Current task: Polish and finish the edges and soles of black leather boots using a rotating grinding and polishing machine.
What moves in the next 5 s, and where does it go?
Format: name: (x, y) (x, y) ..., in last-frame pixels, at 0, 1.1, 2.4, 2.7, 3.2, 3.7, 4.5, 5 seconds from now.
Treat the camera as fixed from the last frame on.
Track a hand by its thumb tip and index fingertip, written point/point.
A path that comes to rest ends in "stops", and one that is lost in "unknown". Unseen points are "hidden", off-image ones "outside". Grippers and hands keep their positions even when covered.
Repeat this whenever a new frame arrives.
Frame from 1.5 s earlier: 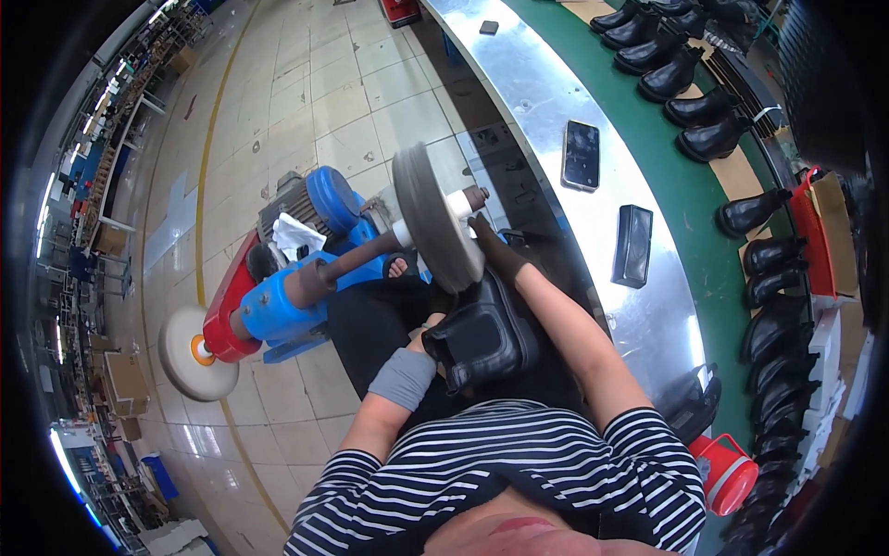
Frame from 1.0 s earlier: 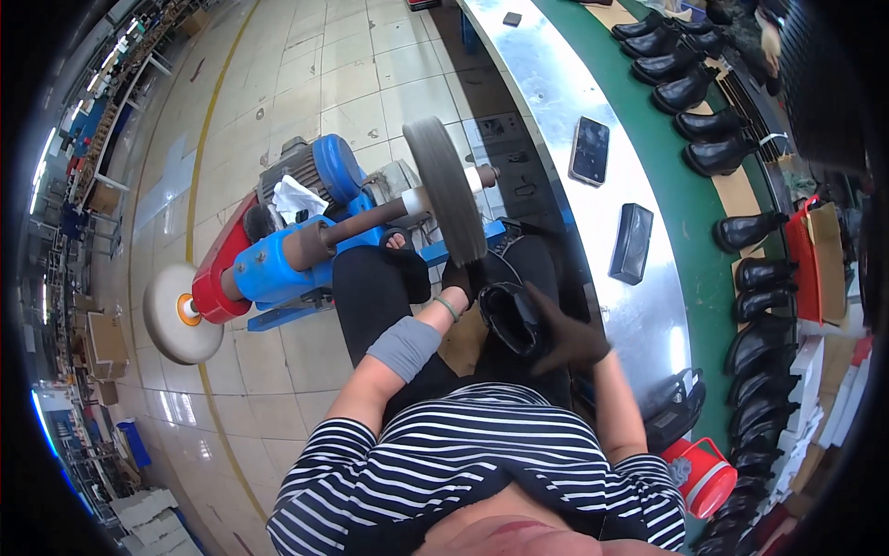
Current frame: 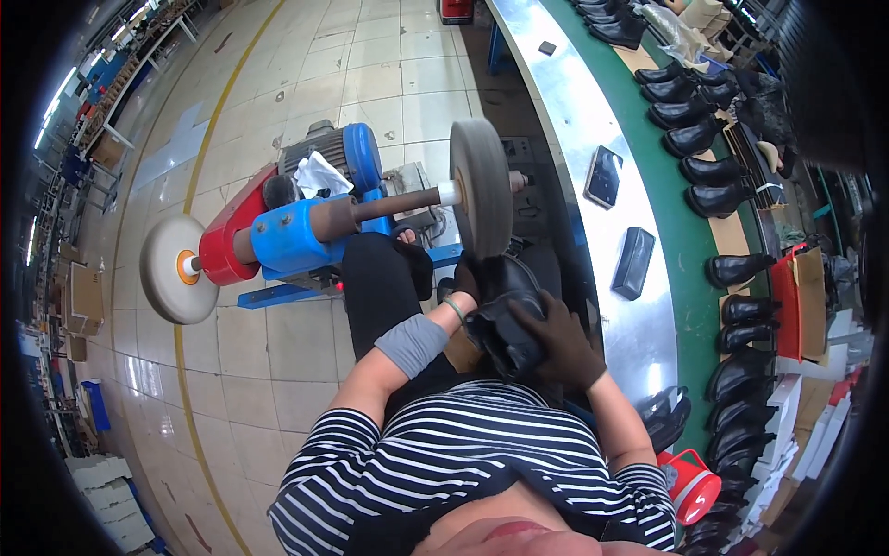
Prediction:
black leather ankle boot: (506, 317) (455, 346) (478, 308) (481, 292) (476, 298) (519, 291) (518, 268) (463, 272)
left hand: (462, 249)/(482, 248) (456, 318)/(473, 323) (458, 280)/(472, 282) (450, 259)/(463, 257) (460, 294)/(473, 286) (499, 264)/(510, 262) (478, 251)/(497, 245) (437, 246)/(417, 226)
right hand: (525, 355)/(518, 294) (506, 312)/(510, 294) (521, 247)/(519, 234) (507, 220)/(481, 230) (491, 235)/(480, 223) (537, 249)/(549, 226) (538, 304)/(542, 273) (498, 284)/(492, 257)

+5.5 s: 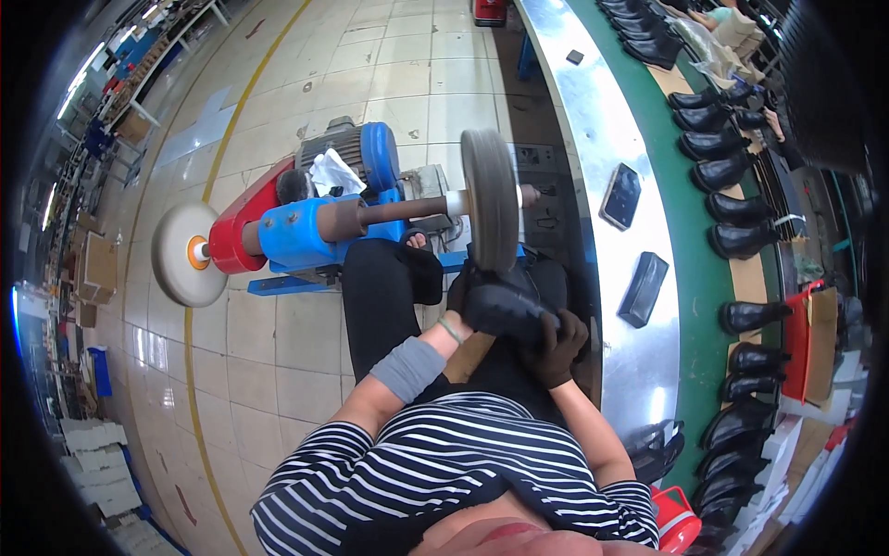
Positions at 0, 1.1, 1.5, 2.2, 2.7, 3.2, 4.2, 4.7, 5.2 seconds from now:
black leather ankle boot: (507, 306) (770, 302) stops
black rectangular polishing wax block: (642, 289) (642, 289) (672, 272) (517, 287) (498, 283) (503, 285) (644, 349) stops
black leather ankle boot: (743, 239) (743, 239) (743, 239) (743, 239) (743, 239) (743, 239) (743, 239) (732, 255) (747, 276)
left hand: (466, 269)/(485, 271) (533, 331)/(547, 330) (518, 318)/(525, 318) (515, 313)/(522, 288) (493, 303)/(510, 287) (498, 304)/(515, 283) (508, 338)/(521, 311) (511, 334)/(522, 312) (521, 320)/(528, 305)
right hand: (525, 338)/(540, 315) (707, 292)/(702, 287) (652, 276)/(681, 280) (496, 317)/(526, 286) (479, 308)/(501, 284) (478, 305)/(501, 282) (684, 281)/(679, 279) (728, 254)/(716, 249) (745, 314)/(743, 305)

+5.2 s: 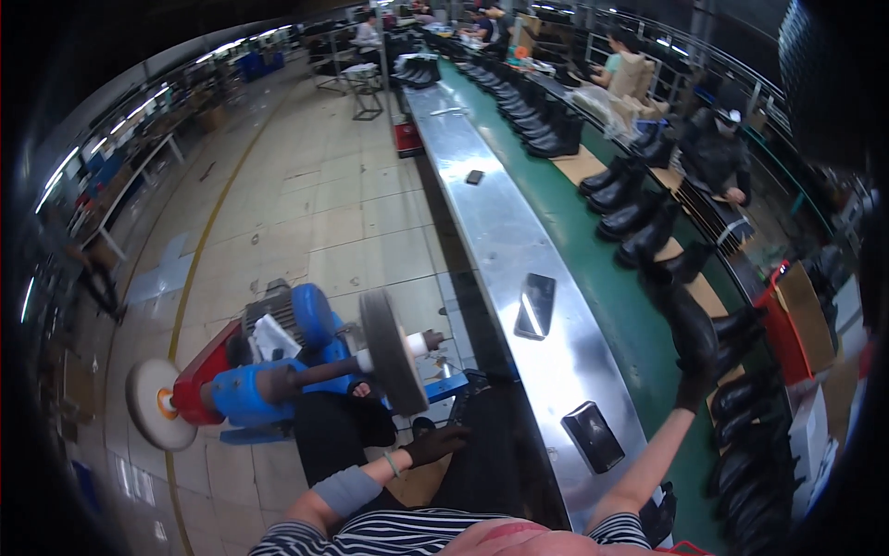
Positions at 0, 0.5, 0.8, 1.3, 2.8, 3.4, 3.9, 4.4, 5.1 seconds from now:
black leather ankle boot: (688, 322) (452, 434) (437, 446) (447, 447) (467, 453) (470, 447) (415, 438) (463, 458) (418, 435)
left hand: (463, 444)/(469, 429) (445, 405)/(453, 399) (424, 398)/(426, 388) (429, 426)/(430, 418) (435, 410)/(445, 419) (403, 395)/(427, 390) (411, 404)/(428, 403) (412, 442)/(426, 431) (417, 416)/(437, 413)
right hand: (701, 356)/(697, 348) (467, 388)/(458, 386) (448, 374)/(429, 376) (474, 370)/(436, 380) (468, 494)/(476, 443) (501, 468)/(491, 454) (437, 473)/(414, 422) (519, 470)/(511, 426) (446, 405)/(438, 400)

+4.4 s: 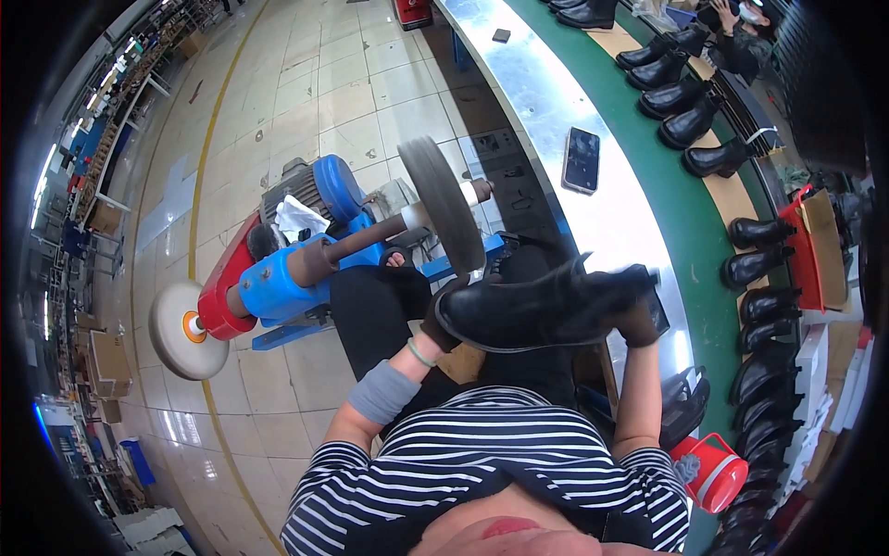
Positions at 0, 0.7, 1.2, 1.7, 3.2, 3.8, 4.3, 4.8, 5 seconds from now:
black leather ankle boot: (535, 309) (469, 295) (467, 311) (472, 314) (507, 281) (492, 280) (524, 281) (474, 286) (475, 286)
left hand: (466, 302)/(480, 288) (465, 274)/(485, 270) (443, 299)/(459, 293) (462, 307)/(477, 300) (478, 249)/(491, 244) (435, 250)/(459, 240) (466, 258)/(484, 248) (410, 261)/(403, 251) (412, 261)/(400, 250)
right hand: (590, 323)/(579, 273) (493, 261)/(484, 257) (497, 258)/(485, 261) (489, 234)/(466, 236) (515, 307)/(528, 267) (490, 298)/(480, 268) (536, 300)/(541, 270) (508, 292)/(506, 263) (508, 299)/(503, 266)

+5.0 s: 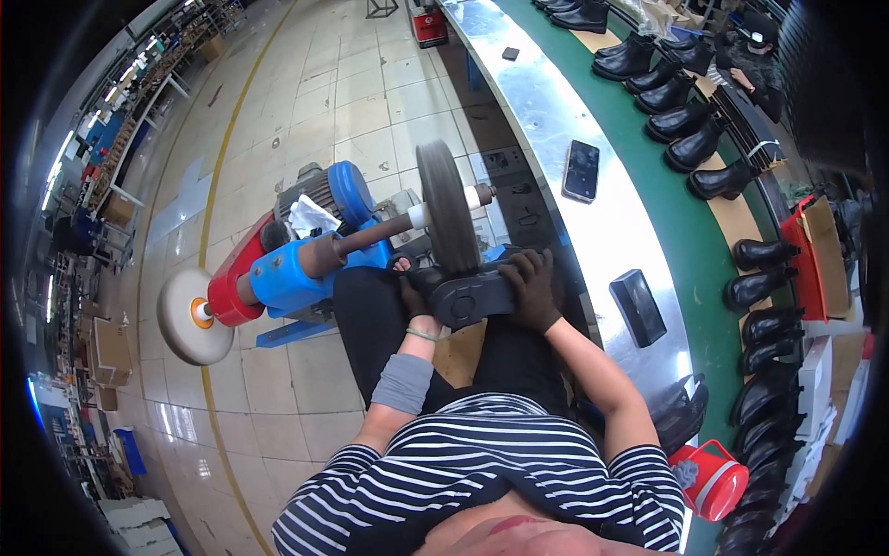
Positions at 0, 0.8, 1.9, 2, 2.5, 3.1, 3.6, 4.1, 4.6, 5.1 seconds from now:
black leather ankle boot: (475, 293) (626, 240) (747, 229) stops
black leather ankle boot: (722, 179) (722, 179) (729, 191) (737, 195) (728, 184) (505, 317) (498, 311) (483, 314) (488, 304) (477, 324)
left hand: (416, 267)/(405, 257) (490, 250)/(534, 243) (472, 307)/(478, 314) (477, 305)/(481, 313) (494, 296)/(499, 304) (491, 270)/(497, 262) (470, 262)/(478, 253) (436, 268)/(455, 265) (458, 260)/(475, 260) (449, 274)/(469, 273)
right hand: (506, 304)/(501, 270) (643, 294)/(638, 264) (701, 194)/(704, 192) (726, 195)/(720, 193) (722, 225)/(721, 211) (513, 263)/(502, 267) (519, 247)/(495, 259) (498, 247)/(474, 252) (532, 241)/(495, 243) (493, 242)/(459, 265)

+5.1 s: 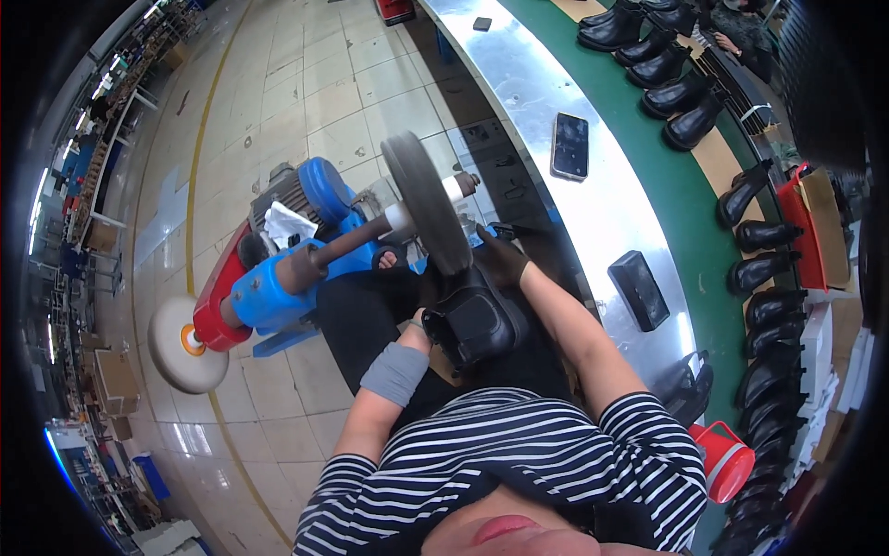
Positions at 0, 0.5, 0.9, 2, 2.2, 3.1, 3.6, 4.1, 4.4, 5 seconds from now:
black leather ankle boot: (472, 317) (476, 316) (504, 286) (523, 298) (485, 326) (461, 290) (475, 324) (469, 299) (481, 304) (492, 302)
left hand: (437, 263)/(458, 260) (448, 260)/(463, 257) (436, 242)/(456, 235) (444, 280)/(462, 272) (459, 314)/(483, 300) (449, 281)/(463, 276) (454, 294)/(467, 292) (434, 278)/(450, 271) (467, 318)/(477, 311) (465, 286)/(476, 277)
right hand: (480, 227)/(446, 254) (485, 361)/(497, 291) (511, 306)/(492, 299) (571, 311)/(563, 276) (536, 292)/(538, 268) (475, 217)/(440, 231) (478, 283)/(464, 274) (472, 258)/(463, 228) (476, 256)/(466, 233) (507, 243)/(489, 228)

